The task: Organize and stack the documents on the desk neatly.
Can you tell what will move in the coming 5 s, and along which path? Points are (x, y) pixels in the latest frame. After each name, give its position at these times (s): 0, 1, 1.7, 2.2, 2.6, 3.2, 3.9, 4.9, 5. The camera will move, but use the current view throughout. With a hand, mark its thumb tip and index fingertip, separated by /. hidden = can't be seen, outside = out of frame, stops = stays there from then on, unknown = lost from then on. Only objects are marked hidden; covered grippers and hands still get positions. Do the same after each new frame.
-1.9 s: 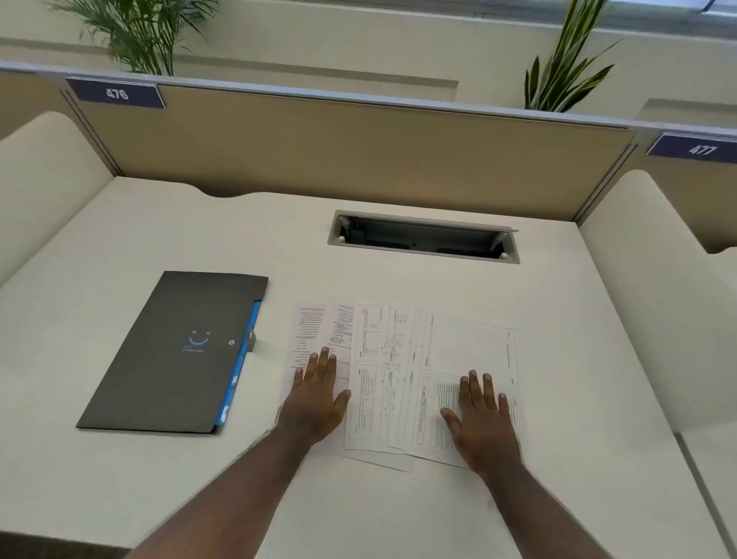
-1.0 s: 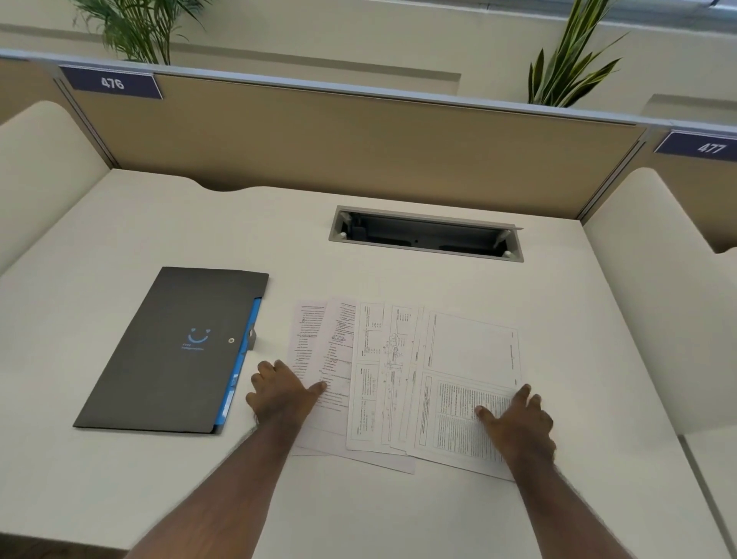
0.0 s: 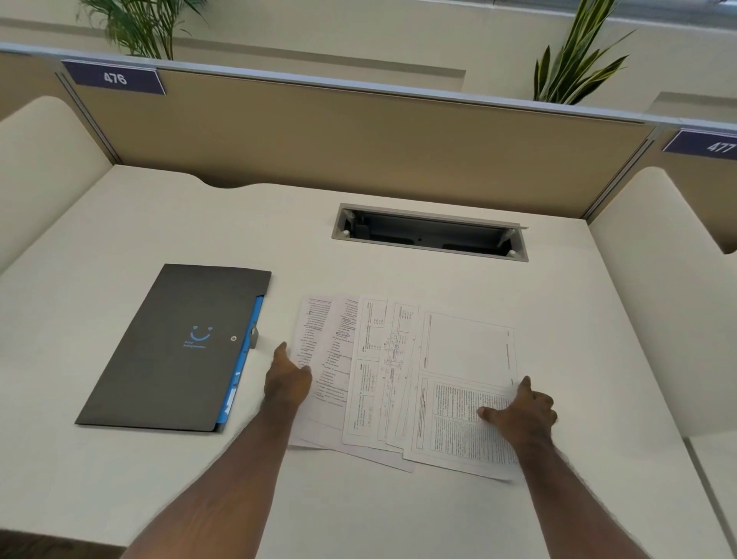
stack of printed papers: (403, 383) (403, 382) (416, 347) (404, 317) (407, 316) (410, 316) (408, 322) (397, 373) (397, 376)
left hand: (307, 367)/(288, 347) (357, 378)/(367, 368) (357, 352)/(362, 334) (361, 323)/(363, 302) (378, 307)/(373, 289) (377, 303)/(374, 289) (379, 318)/(372, 299) (345, 360)/(362, 348) (346, 362)/(367, 350)
right hand: (476, 408)/(530, 380) (430, 404)/(465, 368) (452, 354)/(449, 343) (438, 336)/(441, 325) (432, 329)/(440, 306) (435, 328)/(441, 312) (428, 335)/(436, 317) (434, 359)/(432, 356) (434, 362)/(433, 359)

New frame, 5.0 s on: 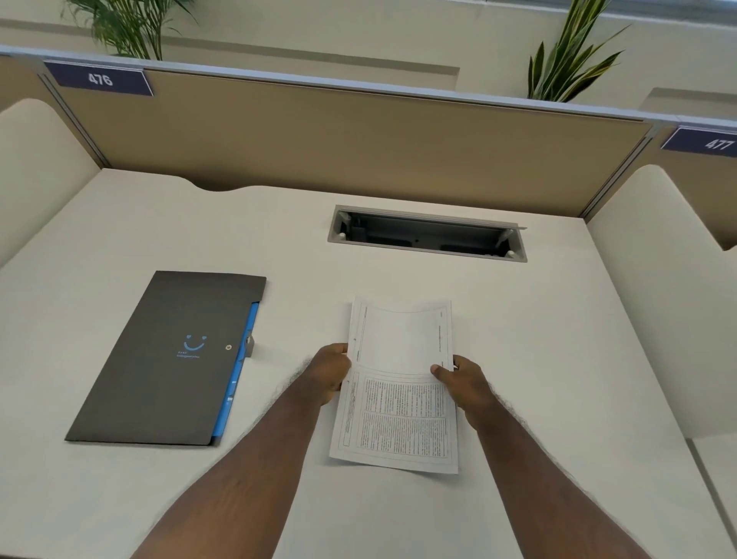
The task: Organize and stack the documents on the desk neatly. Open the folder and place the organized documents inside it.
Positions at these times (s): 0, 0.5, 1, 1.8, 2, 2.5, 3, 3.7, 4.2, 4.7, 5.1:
black and blue expanding folder: (175, 353) (175, 353) (175, 353) (175, 353) (175, 353) (170, 354) (162, 356) (227, 332) (246, 332) (258, 332) (257, 333)
left hand: (344, 370)/(365, 356) (350, 369)/(349, 369) (334, 354)/(331, 328) (219, 364)/(200, 329) (218, 376)/(196, 342) (230, 390)/(204, 352) (210, 372)/(210, 339) (172, 304)/(192, 254) (229, 291)/(198, 274) (216, 315)/(231, 257) (213, 315)/(232, 261)
right hand: (434, 367)/(433, 364) (429, 370)/(455, 354) (419, 373)/(438, 344) (272, 363)/(290, 323) (248, 365)/(264, 328) (245, 349)/(254, 340) (242, 354)/(243, 342) (301, 304)/(302, 289) (346, 299)/(346, 279) (338, 291)/(339, 275) (395, 412)/(448, 391)

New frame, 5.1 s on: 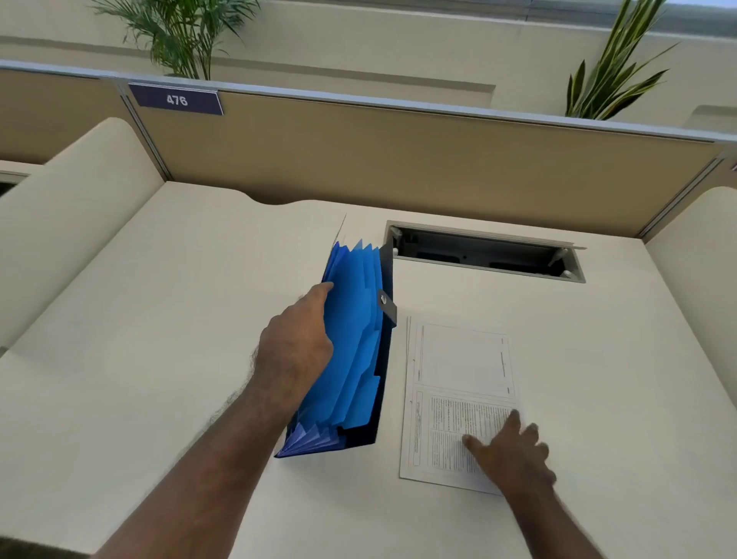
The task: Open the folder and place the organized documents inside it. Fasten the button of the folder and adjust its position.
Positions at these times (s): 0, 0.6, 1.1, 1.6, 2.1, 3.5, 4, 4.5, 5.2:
stack of printed papers: (461, 399) (463, 399) (464, 400) (467, 401) (542, 324) (380, 335) (394, 343) hidden hidden
black and blue expanding folder: (346, 348) (358, 349) (358, 351) (357, 353) (366, 357) (358, 352) (353, 360) (358, 369) (358, 372)
left hand: (305, 329)/(322, 277) (326, 329)/(338, 290) (326, 329)/(336, 293) (326, 330)/(336, 297) (340, 331)/(350, 301) (372, 336)/(365, 309) (384, 344)/(377, 311) (406, 380)/(405, 351) (398, 408)/(388, 364)
right hand: (463, 434)/(516, 415) (472, 445)/(531, 438) (469, 442)/(528, 439) (500, 438)/(510, 437) (605, 373)/(596, 363) (373, 349)/(376, 345) (387, 363)/(392, 377) (421, 394)/(417, 409) (433, 391)/(413, 360)

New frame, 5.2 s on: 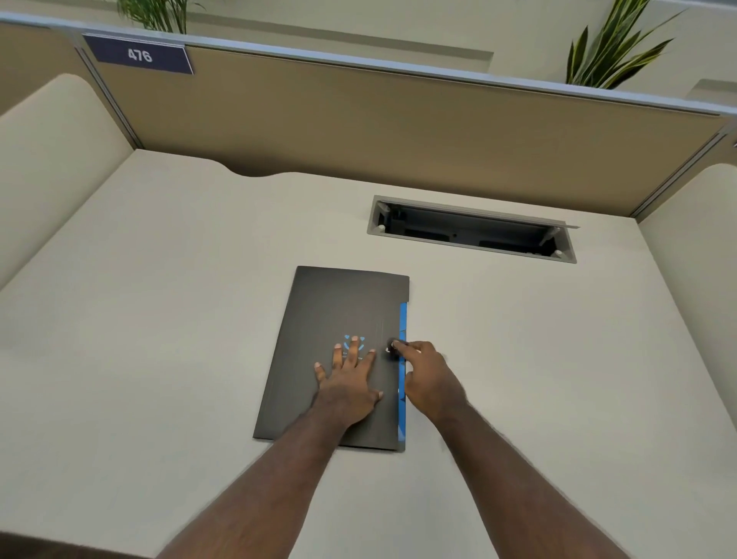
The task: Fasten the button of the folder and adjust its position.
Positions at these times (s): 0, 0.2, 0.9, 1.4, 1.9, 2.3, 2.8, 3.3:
black and blue expanding folder: (339, 355) (339, 355) (339, 355) (340, 354) (337, 351) (310, 303) (278, 269) (272, 269)
left hand: (381, 390)/(371, 346) (380, 394)/(370, 346) (371, 387)/(364, 347) (272, 390)/(267, 380) (257, 379)/(275, 363) (231, 329)/(245, 313) (207, 296)/(223, 282) (213, 293)/(219, 295)
right hand: (416, 374)/(397, 342) (404, 377)/(393, 343) (402, 372)/(392, 344) (385, 405)/(389, 381) (390, 393)/(385, 382) (360, 348)/(356, 326) (317, 309)/(318, 305) (305, 310)/(323, 292)

